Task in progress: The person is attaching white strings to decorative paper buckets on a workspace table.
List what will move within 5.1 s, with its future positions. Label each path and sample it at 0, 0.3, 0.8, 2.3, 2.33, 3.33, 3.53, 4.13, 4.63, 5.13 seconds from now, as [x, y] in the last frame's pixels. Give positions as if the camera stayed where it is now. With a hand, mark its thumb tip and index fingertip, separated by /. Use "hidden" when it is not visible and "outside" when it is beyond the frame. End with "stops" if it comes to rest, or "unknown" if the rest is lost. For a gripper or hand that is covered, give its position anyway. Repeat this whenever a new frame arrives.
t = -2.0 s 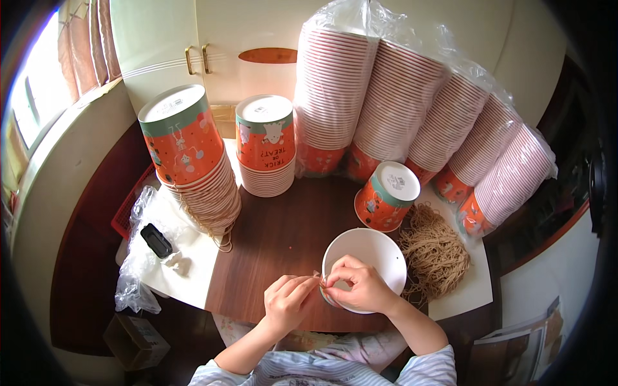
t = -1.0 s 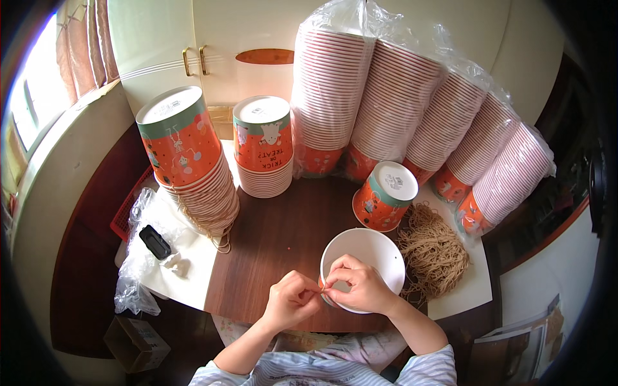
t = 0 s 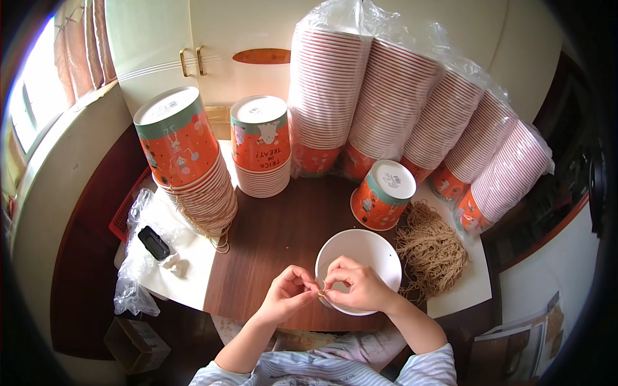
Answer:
orange Halloween paper bucket: [359, 270] [359, 271] [359, 269] [355, 270] [355, 270] [352, 271] [353, 272] [352, 271] [350, 284] [350, 284]
piece of twine string: [321, 292] [321, 289] [317, 289] [320, 293] [320, 293] [318, 292] [317, 292] [309, 293] [313, 330] [315, 333]
left hand: [314, 292]/[308, 284] [312, 289]/[305, 283] [313, 293]/[306, 285] [314, 292]/[316, 292] [314, 292]/[316, 292] [311, 293]/[310, 290] [306, 295]/[311, 288] [298, 294]/[296, 288] [292, 319]/[292, 316] [314, 342]/[313, 334]
right hand: [327, 293]/[328, 288] [329, 291]/[327, 279] [323, 298]/[323, 287] [328, 293]/[329, 288] [328, 294]/[329, 289] [322, 297]/[323, 289] [323, 296]/[323, 290] [326, 299]/[325, 297] [309, 351]/[314, 342] [305, 350]/[306, 346]

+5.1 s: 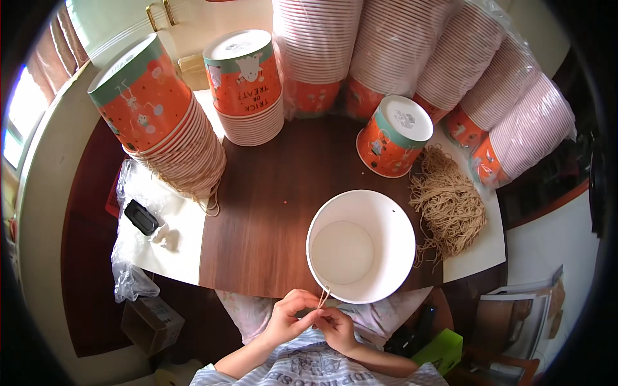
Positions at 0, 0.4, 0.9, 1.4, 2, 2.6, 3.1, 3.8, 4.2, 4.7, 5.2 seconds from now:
orange Halloween paper bucket: [360, 247] [360, 247] [362, 245] [360, 245] [393, 229] [393, 229] [393, 229] [393, 229] [382, 229] [383, 230] [400, 225]
piece of twine string: [323, 300] [320, 296] [323, 296] [369, 298] [422, 285] [399, 270] [361, 294] [396, 270] [402, 249] [401, 249] [355, 217]
left hand: [321, 313]/[320, 303] [318, 302]/[321, 299] [323, 291]/[323, 286] [359, 200]/[366, 180] [340, 286]/[328, 235] [364, 295]/[364, 288] [348, 310]/[338, 304] [353, 226]/[341, 212] [343, 194]/[349, 189] [343, 199]/[349, 191] [348, 226]/[351, 216]
right hand: [313, 319]/[313, 314] [312, 322]/[313, 320] [316, 327]/[315, 323] [413, 310]/[405, 298] [449, 309]/[428, 250] [448, 282]/[421, 224] [401, 345]/[390, 320] [364, 223]/[362, 221] [364, 196]/[365, 192] [362, 197]/[362, 196] [362, 218]/[360, 215]

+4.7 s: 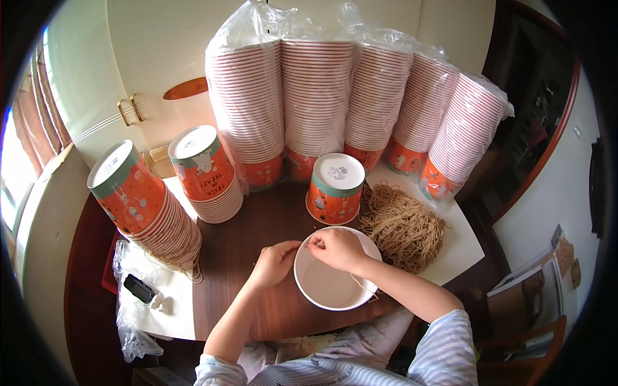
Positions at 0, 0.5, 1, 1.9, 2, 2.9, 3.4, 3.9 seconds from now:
orange Halloween paper bucket: [337, 269] [350, 262] stops
piece of twine string: [358, 281] [310, 264] [311, 265] [305, 272] [312, 258] [334, 259] [374, 256] [373, 255]
left hand: [297, 252]/[302, 244] [305, 273]/[306, 264] [309, 276]/[308, 264] [282, 265]/[285, 262] [304, 265]/[308, 259] [301, 266]/[298, 265] [303, 270]/[301, 265] [310, 280]/[306, 273]
right hand: [312, 247]/[314, 246] [315, 264]/[315, 261] [316, 265]/[316, 263] [328, 269]/[324, 262] [325, 266]/[320, 262] [310, 297]/[313, 294] [308, 274]/[311, 264] [310, 270]/[316, 258]

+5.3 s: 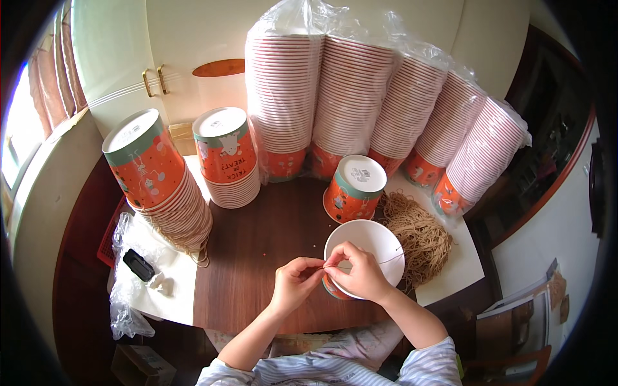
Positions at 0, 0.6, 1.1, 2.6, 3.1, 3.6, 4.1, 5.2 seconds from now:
orange Halloween paper bucket: [364, 260] [365, 260] [362, 262] [357, 263] [355, 267] [353, 267] [352, 265] [335, 257]
piece of twine string: [386, 261] [387, 261] [387, 262] [388, 262] [386, 262] [384, 263] [326, 275] [363, 272]
left hand: [323, 270]/[322, 263] [321, 269]/[323, 269] [317, 268]/[321, 270] [316, 272]/[316, 272] [321, 285]/[323, 278] [319, 274]/[319, 275] [309, 275]/[309, 277] [332, 307]/[332, 303]
right hand: [327, 267]/[334, 259] [330, 271]/[335, 264] [330, 274]/[334, 269] [332, 274]/[332, 272] [332, 273]/[332, 272] [332, 276]/[332, 273] [333, 277]/[336, 275] [340, 311]/[343, 309]

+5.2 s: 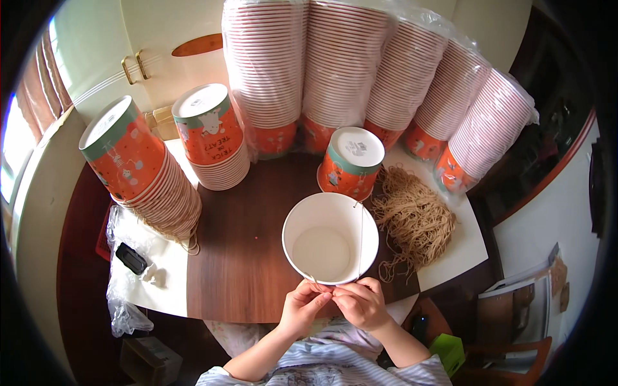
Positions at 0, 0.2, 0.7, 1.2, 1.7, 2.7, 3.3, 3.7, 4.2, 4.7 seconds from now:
orange Halloween paper bucket: [330, 239] [330, 238] [332, 240] [333, 239] [339, 238] [340, 235] [339, 235] [319, 221] [49, 94] [83, 80]
piece of twine string: [360, 256] [360, 255] [361, 256] [364, 257] [380, 250] [374, 249] [373, 259] [366, 269] [117, 91] [131, 95]
left hand: [328, 294]/[328, 289] [323, 292]/[322, 288] [324, 293]/[323, 292] [302, 276]/[303, 278] [323, 287]/[326, 286] [323, 279]/[323, 278] [291, 242]/[292, 250] [265, 230]/[257, 235] [53, 161]/[47, 171] [101, 101]/[101, 96]
right hand: [336, 298]/[339, 296] [334, 301]/[334, 296] [332, 301]/[333, 296] [357, 286]/[357, 287] [331, 301]/[334, 294] [328, 298]/[332, 302] [331, 305]/[335, 299] [325, 319]/[331, 311] [174, 153]/[161, 144] [165, 130]/[157, 116]

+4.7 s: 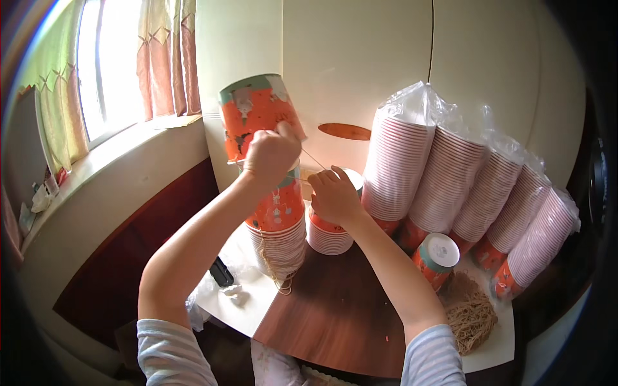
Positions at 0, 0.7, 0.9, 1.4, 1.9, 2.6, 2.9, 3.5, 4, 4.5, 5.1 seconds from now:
orange Halloween paper bucket: [261, 118] [273, 170] [272, 188] stops
piece of twine string: [314, 160] [267, 213] [286, 222] [286, 232] [277, 246] [277, 246] [277, 246] [277, 246] [277, 246] [277, 246] hidden
orange Halloween paper bucket: [346, 188] [346, 188] [346, 188] [346, 188] [346, 188] [342, 192] [380, 182] [395, 309] [399, 312] [411, 312] [297, 334]
left hand: [273, 145]/[276, 142] [307, 199]/[304, 194] [282, 154]/[274, 128] [271, 174]/[264, 173] [270, 187]/[262, 166] [304, 288]/[303, 276] [321, 286]/[313, 264] [357, 309]/[357, 294] [353, 317]/[349, 306] [363, 333]/[365, 330] [360, 325]/[362, 317]
right hand: [315, 194]/[313, 180] [313, 220]/[315, 214] [312, 222]/[316, 219] [308, 242]/[309, 236] [330, 216]/[329, 203] [355, 189]/[358, 187] [428, 193]/[430, 192] [425, 317]/[417, 314] [439, 302]/[430, 297] [462, 321]/[460, 312] [377, 358]/[380, 354]

